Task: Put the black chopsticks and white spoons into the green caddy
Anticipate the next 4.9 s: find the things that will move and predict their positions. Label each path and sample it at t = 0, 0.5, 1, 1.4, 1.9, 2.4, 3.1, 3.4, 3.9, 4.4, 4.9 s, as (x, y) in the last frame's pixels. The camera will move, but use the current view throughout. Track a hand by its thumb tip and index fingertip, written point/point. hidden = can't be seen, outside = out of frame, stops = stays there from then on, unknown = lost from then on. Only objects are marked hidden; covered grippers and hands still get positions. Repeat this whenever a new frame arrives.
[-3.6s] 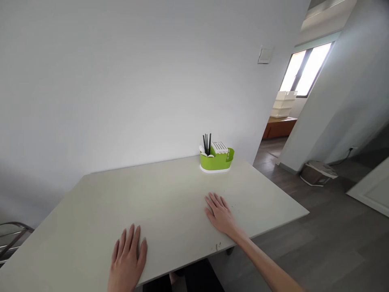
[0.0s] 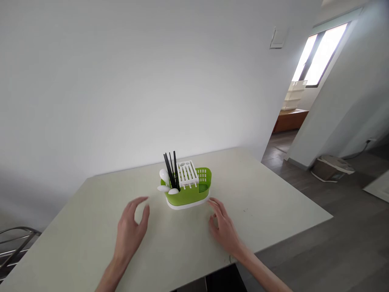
bunch of black chopsticks: (172, 171) (174, 171) (165, 164) (121, 184) (102, 240) (102, 242) (115, 217) stops
left hand: (149, 206)/(148, 199) (179, 157)/(172, 161) (152, 144)/(156, 149) (106, 171)/(97, 169) (116, 198)/(115, 204) (118, 203)/(115, 206) (135, 182)/(132, 177) (168, 173)/(164, 166) (175, 173)/(173, 169) (170, 168)/(166, 170) (167, 173)/(164, 177)
right hand: (213, 218)/(206, 202) (215, 217)/(209, 212) (215, 216)/(210, 214) stops

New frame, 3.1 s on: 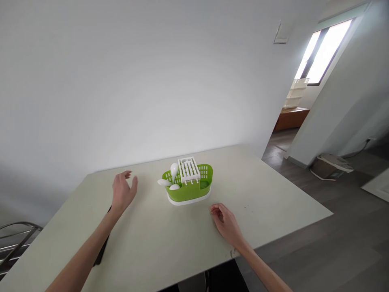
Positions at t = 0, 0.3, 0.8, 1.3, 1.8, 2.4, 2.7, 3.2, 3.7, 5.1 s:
bunch of black chopsticks: (104, 245) (104, 245) (104, 245) (104, 245) (104, 245) (104, 245) (104, 245) (105, 230) (105, 230) (112, 225)
left hand: (136, 178)/(132, 173) (169, 169)/(165, 163) (176, 169)/(174, 165) (171, 164)/(167, 166) (168, 169)/(165, 173) (142, 182)/(142, 185) (142, 215)/(142, 218) (117, 228)/(108, 218) (109, 235)/(105, 225) (171, 178)/(169, 175)
right hand: (215, 212)/(210, 212) (214, 212)/(210, 212) (214, 211)/(211, 212) (215, 212)/(211, 212) (215, 212)/(211, 212) (216, 212)/(211, 211) (216, 203)/(211, 193) (212, 198)/(205, 185) (210, 204)/(203, 188) (209, 205)/(203, 188)

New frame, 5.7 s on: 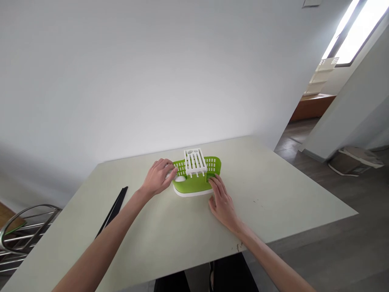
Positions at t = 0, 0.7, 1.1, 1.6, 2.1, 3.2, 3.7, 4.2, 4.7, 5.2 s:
white spoon: (180, 179) (181, 180) (174, 174) (109, 178) (131, 217) (129, 209) stops
pair of white spoons: (171, 171) (165, 175) (165, 175) (165, 175) (165, 175) (174, 176) (178, 172) (139, 192) (145, 215) (144, 218)
left hand: (175, 169)/(176, 173) (185, 184)/(185, 178) (172, 174)/(177, 171) (91, 168)/(99, 174) (135, 193)/(134, 197) (182, 175)/(179, 178) (178, 158)/(170, 168) (141, 161)/(134, 174) (155, 188)/(144, 199) (155, 193)/(148, 202)

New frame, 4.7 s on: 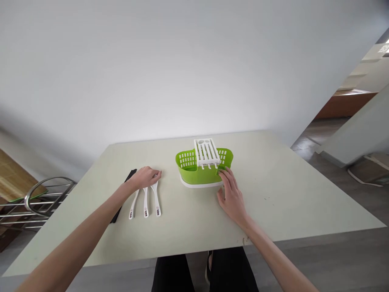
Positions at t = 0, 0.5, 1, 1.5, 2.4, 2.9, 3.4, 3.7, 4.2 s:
green utensil caddy: (204, 166) (204, 167) (199, 165) (157, 154) (143, 151) stops
left hand: (162, 172)/(151, 181) (161, 177)/(154, 184) (151, 195)/(152, 188) (150, 215)/(153, 197) (146, 211)/(145, 194) (147, 208)/(147, 191) (148, 209)/(149, 193) (149, 211)/(149, 194) (126, 212)/(125, 199)
right hand: (223, 188)/(218, 171) (222, 188)/(218, 172) (216, 188)/(209, 171) (176, 173)/(164, 159) (210, 194)/(207, 176) (226, 202)/(223, 185) (226, 203)/(222, 188) (226, 206)/(222, 192) (202, 204)/(197, 195)

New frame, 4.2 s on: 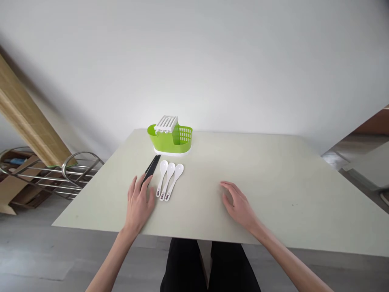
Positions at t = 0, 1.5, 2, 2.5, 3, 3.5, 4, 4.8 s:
bunch of black chopsticks: (148, 175) (146, 177) (145, 178) (147, 175) (149, 176) (181, 186) (198, 189) (202, 187)
white spoon: (162, 177) (162, 177) (162, 171) (175, 170) (238, 173) (259, 179) (264, 182) (264, 182)
pair of white spoons: (171, 180) (171, 180) (173, 174) (187, 173) (251, 178) (272, 184) (274, 189) (274, 189)
left hand: (153, 188)/(151, 176) (146, 192)/(142, 179) (146, 192)/(137, 180) (146, 191)/(139, 180) (148, 192)/(142, 179) (180, 209)/(174, 189) (206, 212)/(202, 190) (208, 216)/(215, 196)
right hand: (225, 194)/(219, 185) (184, 162)/(177, 147) (152, 195)/(150, 186) (168, 192)/(165, 184) (236, 195)/(227, 184) (261, 202)/(250, 190) (250, 217)/(244, 196) (245, 208)/(242, 189)

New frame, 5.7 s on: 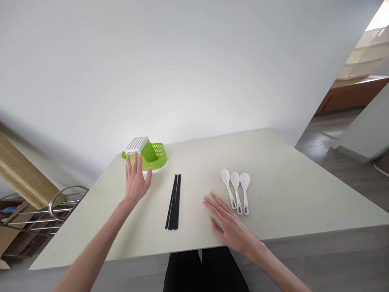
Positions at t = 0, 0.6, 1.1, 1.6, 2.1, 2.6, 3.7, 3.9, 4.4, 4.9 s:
green utensil caddy: (146, 157) (148, 156) (173, 150) (181, 153) (181, 153) (186, 154) (197, 152) stops
pair of black chopsticks: hidden hidden hidden hidden hidden (166, 205) (155, 192) (163, 192) (180, 215) (190, 211)
left hand: (151, 169)/(141, 154) (141, 156)/(139, 142) (171, 151)/(170, 137) (167, 187)/(163, 171) (169, 210)/(166, 193) (166, 215)/(163, 198) (144, 205)/(147, 206) (156, 202)/(158, 206) (181, 230)/(181, 239) (183, 210)/(187, 204)
right hand: (215, 219)/(203, 201) (212, 217)/(200, 198) (212, 215)/(199, 200) (213, 215)/(201, 204) (207, 185)/(200, 171) (212, 168)/(203, 156) (208, 203)/(197, 196) (189, 210)/(184, 207) (176, 197)/(173, 208) (186, 199)/(180, 207)

